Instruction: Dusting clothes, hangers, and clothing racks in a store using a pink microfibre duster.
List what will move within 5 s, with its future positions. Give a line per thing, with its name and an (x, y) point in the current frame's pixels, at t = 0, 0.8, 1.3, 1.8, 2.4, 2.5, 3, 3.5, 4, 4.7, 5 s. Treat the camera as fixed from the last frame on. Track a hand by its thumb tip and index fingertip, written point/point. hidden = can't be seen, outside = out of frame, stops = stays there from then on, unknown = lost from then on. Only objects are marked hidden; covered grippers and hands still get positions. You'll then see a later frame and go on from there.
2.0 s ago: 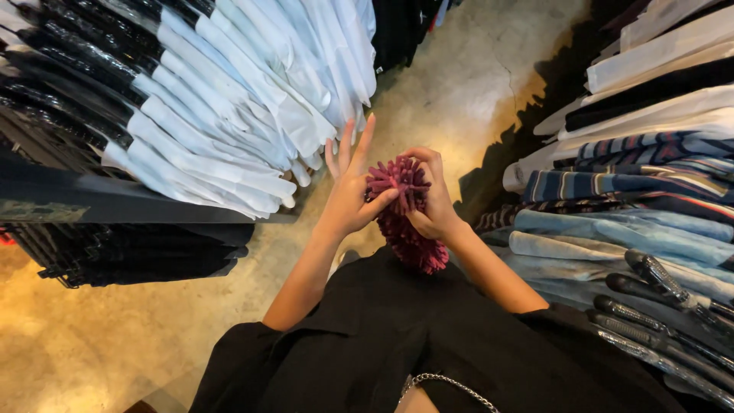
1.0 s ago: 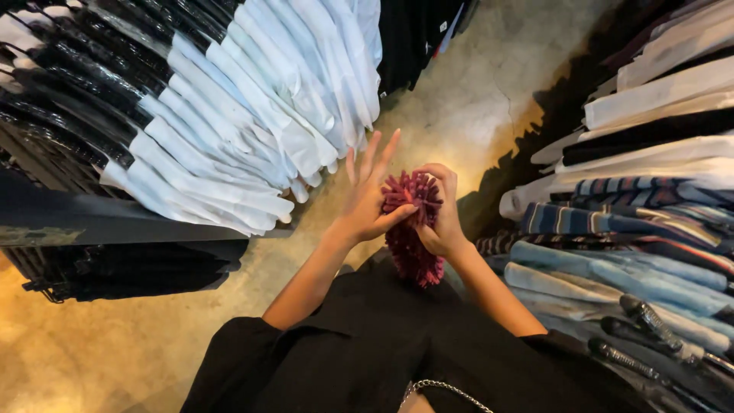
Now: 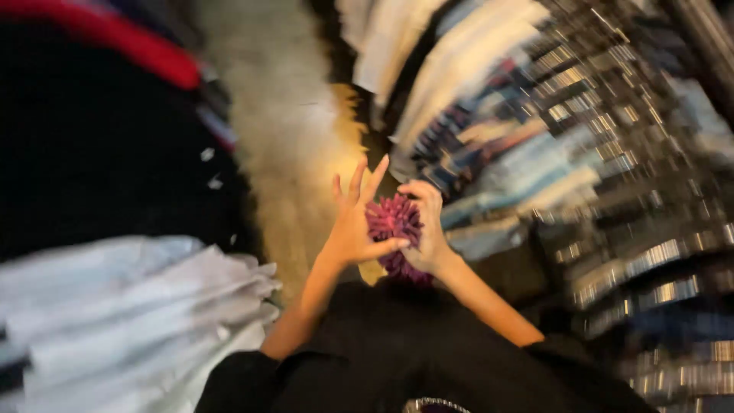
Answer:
pink microfibre duster: (397, 233) (413, 309) (444, 376) (442, 404) (436, 397) (436, 394) (433, 379) (425, 375) (440, 377) (436, 364) (435, 359)
left hand: (410, 249)/(388, 176) (409, 320)/(427, 306) (425, 382)/(480, 376) (420, 406)/(475, 400) (423, 396)/(449, 387) (424, 389)/(449, 384) (420, 359)/(439, 364) (417, 356)/(440, 360) (427, 364)/(487, 338) (431, 359)/(480, 293) (428, 355)/(484, 302)
right hand: (390, 235)/(399, 206) (421, 300)/(454, 312) (450, 366)/(486, 381) (443, 395)/outside (434, 383)/(492, 407) (440, 386)/(491, 406) (436, 387)/(479, 378) (431, 389)/(474, 375) (440, 379)/(476, 386) (444, 370)/(470, 371) (442, 365)/(462, 367)

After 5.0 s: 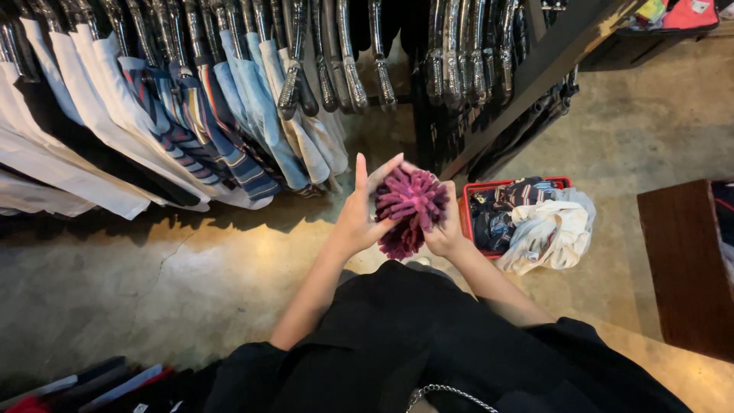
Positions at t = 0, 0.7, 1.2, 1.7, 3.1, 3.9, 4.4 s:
pink microfibre duster: (407, 209) (403, 205) (408, 205) (410, 207) (433, 213) (653, 359) outside
left hand: (403, 214)/(362, 149) (400, 212)/(355, 150) (399, 213)/(360, 148) (401, 215)/(366, 149) (424, 209)/(424, 176) (646, 341)/(667, 346) outside
right hand: (417, 204)/(424, 188) (415, 204)/(421, 186) (421, 201)/(429, 187) (422, 201)/(427, 184) (436, 209)/(452, 200) (653, 353)/(677, 379) (683, 397)/outside

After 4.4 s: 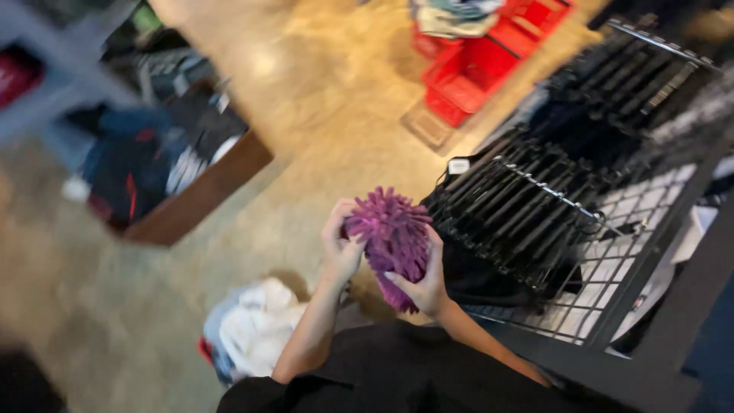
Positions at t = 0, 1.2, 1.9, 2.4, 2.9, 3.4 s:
pink microfibre duster: (392, 243) outside outside outside outside outside
left hand: (371, 228)/(361, 217) outside outside outside outside outside
right hand: (386, 273)/(422, 225) outside outside outside outside outside

